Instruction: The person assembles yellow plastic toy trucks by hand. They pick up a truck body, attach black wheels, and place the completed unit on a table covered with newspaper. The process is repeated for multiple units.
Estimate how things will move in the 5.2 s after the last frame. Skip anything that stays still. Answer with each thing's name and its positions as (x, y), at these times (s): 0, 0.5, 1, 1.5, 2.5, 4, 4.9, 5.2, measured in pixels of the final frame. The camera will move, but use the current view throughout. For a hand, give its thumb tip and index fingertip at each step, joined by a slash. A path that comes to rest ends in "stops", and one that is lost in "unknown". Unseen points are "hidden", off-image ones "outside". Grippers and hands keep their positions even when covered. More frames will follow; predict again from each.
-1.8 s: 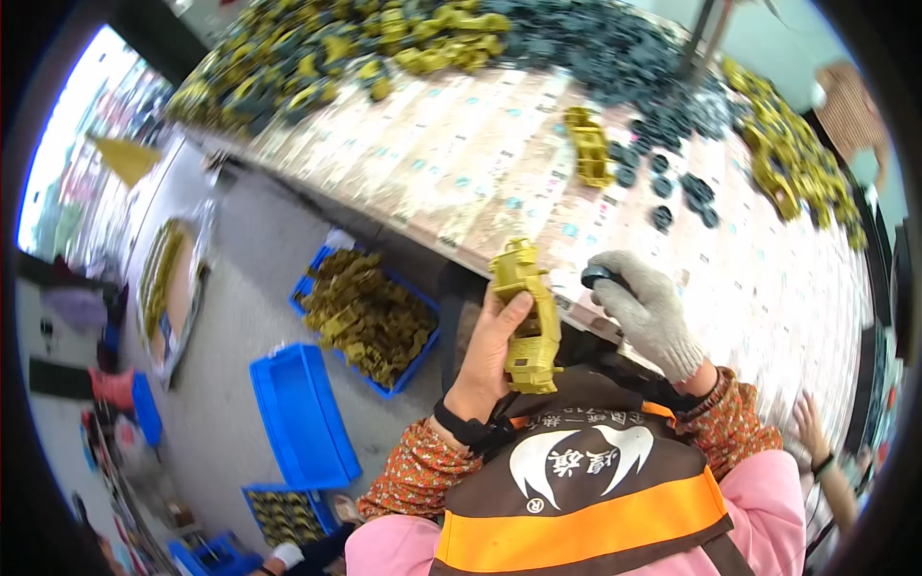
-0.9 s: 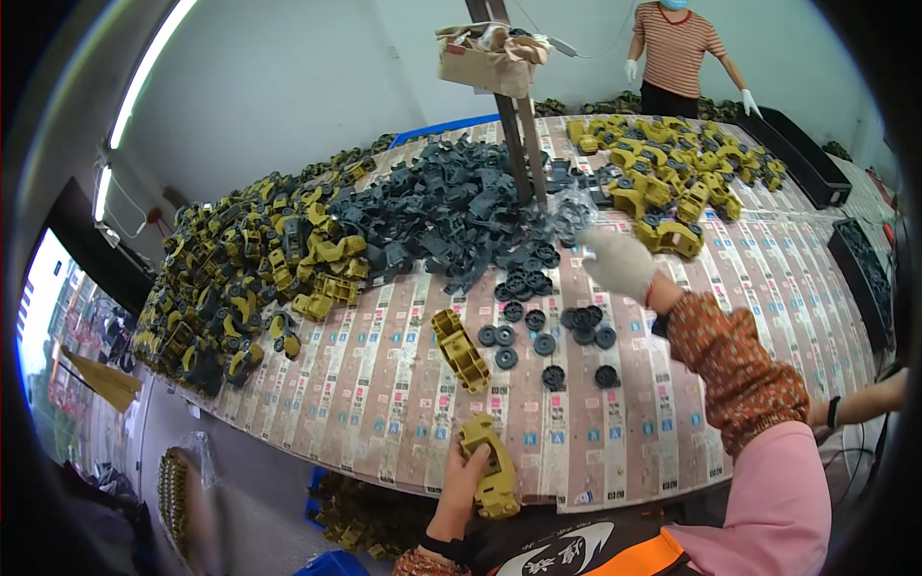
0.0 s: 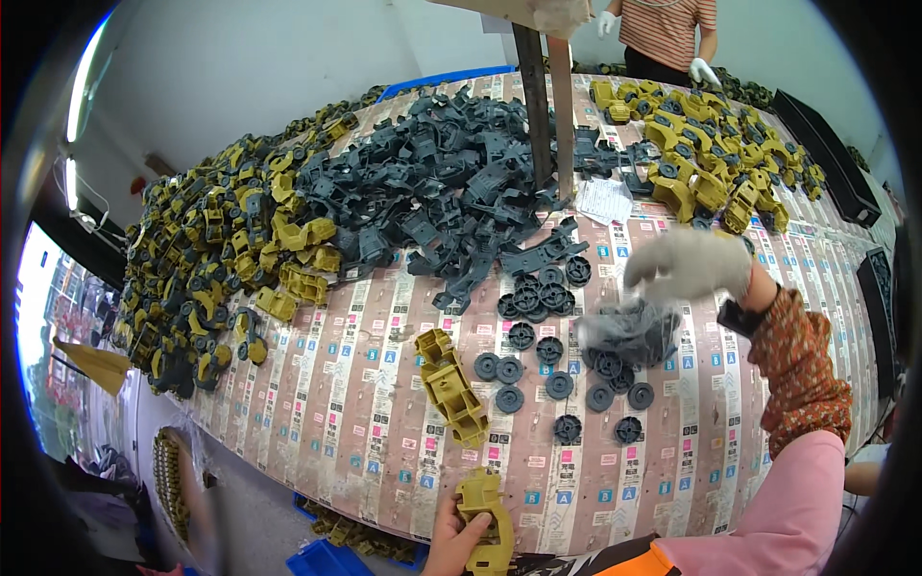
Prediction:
yellow toy truck body: (487, 523) (487, 521) (489, 520) (490, 521) (492, 522) (470, 513) (522, 542) (533, 549)
black toy wheel: (628, 429) (628, 429) (628, 429) (628, 429) (628, 429) (628, 429) (623, 455) (566, 508)
left hand: (484, 509)/(475, 482) (487, 512)/(476, 486) (489, 512)/(477, 485) (490, 513)/(478, 487) (492, 515)/(477, 485) (466, 499)/(463, 475) (509, 525)/(520, 499) (535, 537)/(530, 505)
right hand: (656, 286)/(638, 288) (584, 202)/(579, 178) (603, 190)/(598, 179) (600, 194)/(597, 190) (608, 174)/(605, 180) (808, 426)/(803, 411) (621, 458)/(624, 436) (573, 513)/(571, 491)

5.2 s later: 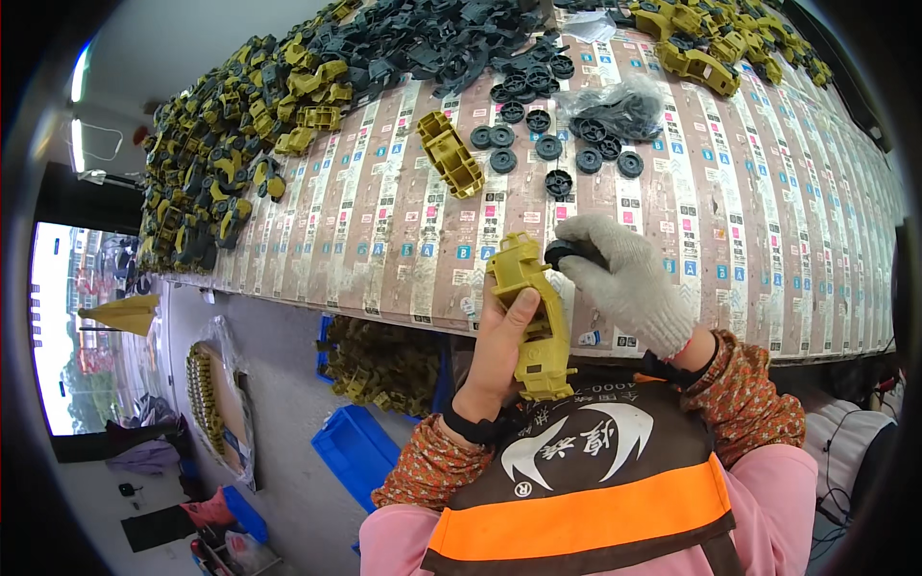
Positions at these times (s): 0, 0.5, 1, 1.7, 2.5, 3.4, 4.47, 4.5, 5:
yellow toy truck body: (532, 317) (536, 316) (543, 318) (488, 295) (482, 283) (538, 289) (530, 313) (530, 314) (539, 318)
black toy wheel: (560, 253) (554, 269) (524, 256) (483, 240) (477, 239) hidden hidden hidden hidden
black toy wheel: (558, 183) (558, 183) (558, 183) (562, 191) (547, 315) hidden hidden hidden hidden
black toy wheel: (589, 160) (589, 160) (589, 160) (589, 160) (589, 160) (589, 160) (553, 257) (555, 257) (566, 259)
left hand: (531, 289)/(528, 267) (545, 297)/(518, 259) (556, 314)/(528, 270) (479, 268)/(479, 252) (493, 264)/(452, 242) (481, 306)/(478, 237) (521, 284)/(505, 242) (529, 286)/(503, 239) (543, 296)/(506, 241)
right hand: (569, 260)/(565, 236) (573, 279)/(562, 252) (586, 290)/(560, 265) (561, 193)/(567, 178) (563, 330)/(546, 300) (596, 272)/(587, 255) (560, 258)/(545, 237) (561, 259)/(545, 240) (572, 261)/(553, 246)

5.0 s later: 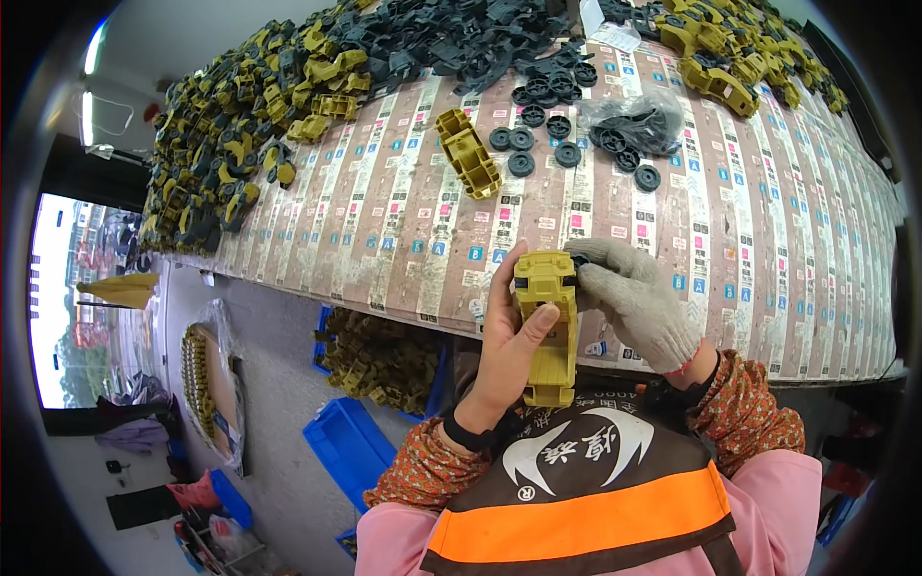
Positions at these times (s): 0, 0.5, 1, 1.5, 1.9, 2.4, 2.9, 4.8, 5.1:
yellow toy truck body: (549, 325) (563, 325) (585, 307) (541, 310) (550, 316) (522, 291) (521, 290) hidden hidden
yellow toy truck body: (467, 153) (467, 153) (467, 153) (467, 153) (467, 153) (467, 153) (467, 153) (458, 169) (443, 216)
black toy wheel: (579, 268) (568, 259) (558, 251) (548, 244) (563, 251) (510, 224) (515, 235) hidden hidden
black toy wheel: (647, 177) (647, 177) (647, 177) (640, 194) (588, 252) (578, 311) (574, 308) hidden hidden
black toy wheel: (627, 160) (627, 160) (627, 160) (627, 160) (627, 160) (627, 160) (627, 160) (627, 160) (604, 140)
left hand: (555, 304)/(521, 246) (579, 315)/(536, 251) (595, 282)/(556, 222) (532, 268)/(517, 231) (536, 271)/(522, 228) (496, 253)/(472, 221) (521, 264)/(446, 224) (455, 160)/(441, 145) (411, 208)/(452, 188)
right hand: (586, 271)/(567, 254) (597, 297)/(584, 262) (647, 214)/(632, 201) (636, 208)/(636, 187) (601, 262)/(586, 231) (592, 326)/(575, 296) (596, 336)/(577, 294) (632, 152)/(635, 143) (612, 152)/(618, 134)

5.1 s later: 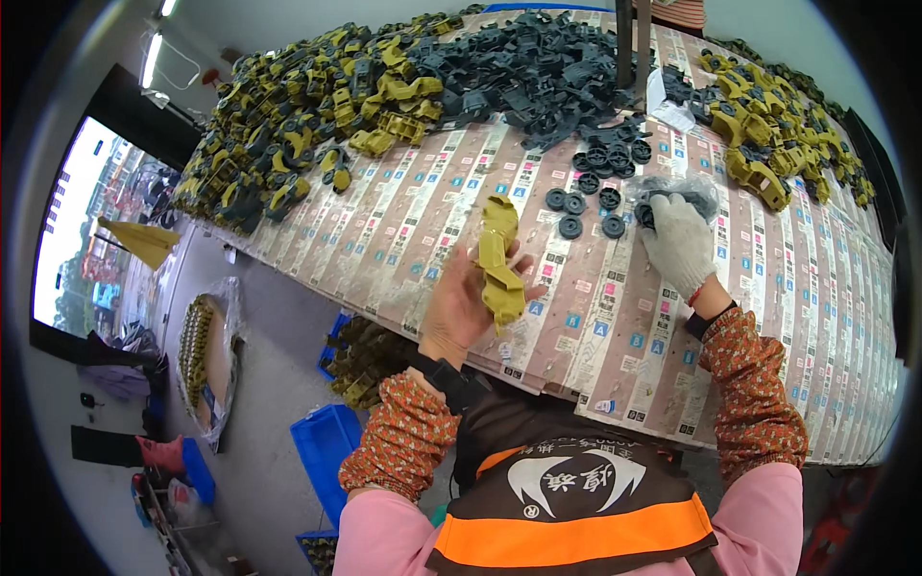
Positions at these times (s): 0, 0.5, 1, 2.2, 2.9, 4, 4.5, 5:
yellow toy truck body: (500, 264) (536, 327) (534, 344) (572, 367) (534, 343) (529, 331) (523, 330) (535, 361)
black toy wheel: (647, 217) (613, 301) (566, 342) (597, 327) (538, 287) (531, 285) (525, 270) hidden
black toy wheel: (612, 226) (612, 226) (612, 226) (612, 226) (608, 213) (564, 349) (546, 338) (528, 327)
black toy wheel: (571, 226) (571, 226) (571, 226) (571, 226) (571, 226) (571, 226) (571, 226) (547, 248)
left hand: (466, 248)/(505, 236) (512, 309)/(548, 292) (534, 313)/(551, 309) (584, 358)/(558, 300) (537, 316)/(528, 292) (539, 314)/(490, 270) (520, 309)/(502, 279) (520, 331)/(540, 310)
right hand: (651, 229)/(659, 213) (627, 304)/(623, 290) (584, 355)/(579, 333) (601, 339)/(596, 313) (616, 219)/(625, 214) (585, 381)/(570, 349) (584, 252)/(581, 241) (551, 259)/(545, 242)

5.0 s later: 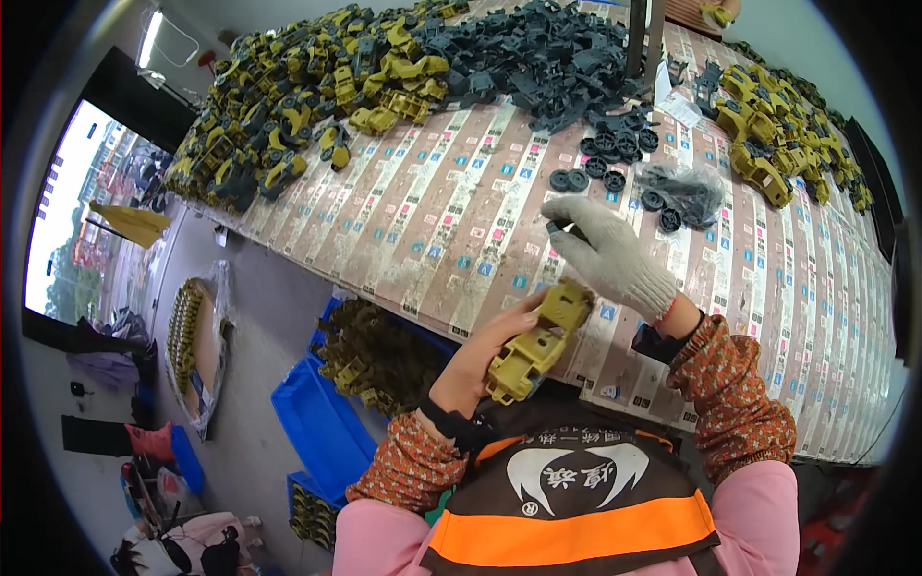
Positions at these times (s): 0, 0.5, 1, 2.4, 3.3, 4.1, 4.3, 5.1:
yellow toy truck body: (540, 343) (544, 296) (510, 326) (563, 350) (521, 303) (599, 291) (664, 237) (277, 168)
black toy wheel: (540, 306) (522, 295) hidden hidden hidden hidden hidden hidden
black toy wheel: (559, 226) (579, 303) (588, 289) (622, 324) (541, 253) hidden hidden hidden
black toy wheel: (670, 219) (670, 219) (670, 219) (670, 219) (605, 312) hidden hidden hidden
left hand: (526, 310)/(546, 291) (561, 319)/(530, 266) (508, 305)/(536, 291) (597, 343)/(580, 299) (537, 288)/(543, 277) (606, 302)/(561, 256) (664, 312)/(619, 237) (394, 170)/(374, 150)
right hand: (562, 238)/(556, 220) (580, 305)/(588, 281) (592, 300)/(584, 268) (631, 330)/(628, 313) (609, 320)/(605, 297) (610, 372)/(606, 325) (642, 325)/(653, 279) (796, 217)/(809, 193)

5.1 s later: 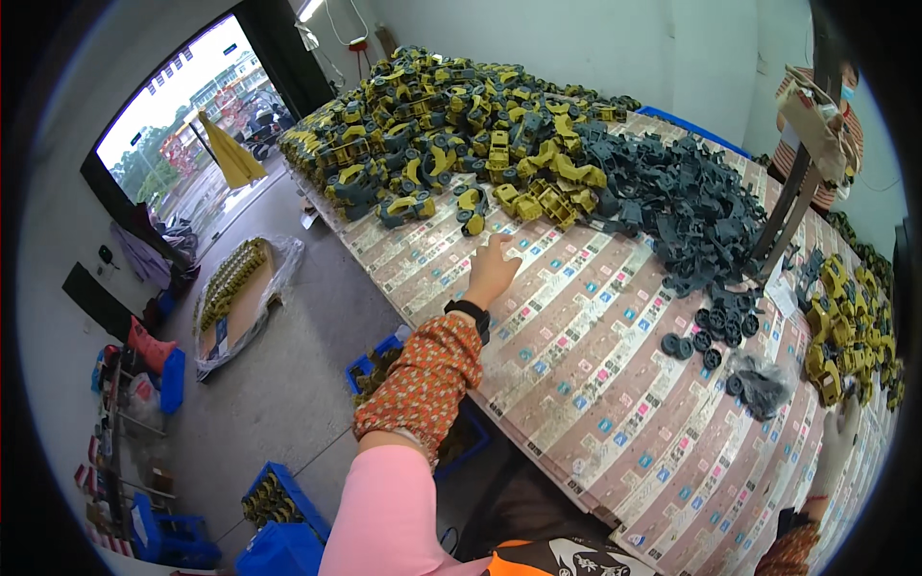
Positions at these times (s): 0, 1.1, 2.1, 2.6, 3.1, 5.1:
yellow toy truck body: (520, 203) (542, 261) (575, 300) stops
yellow toy truck body: (555, 204) (594, 280) (627, 360) stops
yellow toy truck body: (579, 200) (579, 200) (579, 200) (600, 235) (575, 366) (575, 366)
yellow toy truck body: (579, 173) (579, 173) (579, 173) (600, 201) (609, 294) (609, 294)
left hand: (519, 263)/(507, 234) (576, 323)/(593, 291) (563, 187)/(555, 158) (590, 225)/(585, 192) (599, 174)/(595, 156) (545, 191)/(537, 162)
right hand: (836, 417)/(854, 396) (764, 459)/(770, 430) (713, 489)/(716, 464) (713, 484)/(716, 465) (718, 484)/(720, 470) (720, 485)/(722, 471)

